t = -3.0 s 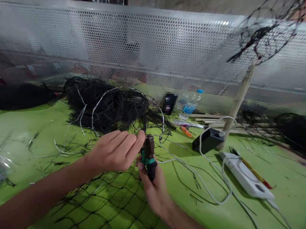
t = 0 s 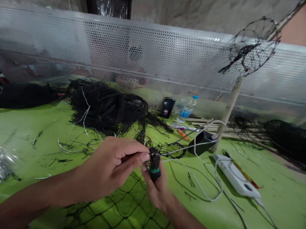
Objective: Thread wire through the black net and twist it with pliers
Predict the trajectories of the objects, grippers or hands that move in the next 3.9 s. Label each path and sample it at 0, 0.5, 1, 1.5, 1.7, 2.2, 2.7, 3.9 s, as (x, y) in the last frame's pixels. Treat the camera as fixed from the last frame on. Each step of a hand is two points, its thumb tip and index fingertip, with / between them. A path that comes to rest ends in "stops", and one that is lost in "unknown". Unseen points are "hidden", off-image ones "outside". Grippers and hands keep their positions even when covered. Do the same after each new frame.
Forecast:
green and black pliers: (154, 166) (153, 167) (152, 167) (153, 167) (157, 169) (164, 154) (214, 143) (200, 166)
black net threaded with wire: (146, 149) (146, 151) (146, 154) (123, 167) (125, 174) (131, 174) (145, 158) (141, 158)
left hand: (146, 154)/(147, 160) (148, 156)/(144, 168) (147, 158)/(142, 170) (160, 147)/(165, 127) (185, 167)/(189, 155) (184, 97)/(161, 108) (161, 106)/(156, 117) (153, 126)/(153, 133)
right hand: (143, 165)/(144, 150) (142, 165)/(144, 153) (145, 167)/(144, 156) (146, 171)/(142, 160) (148, 174)/(142, 163) (159, 160)/(150, 149) (207, 138)/(201, 129) (180, 183)/(165, 169)

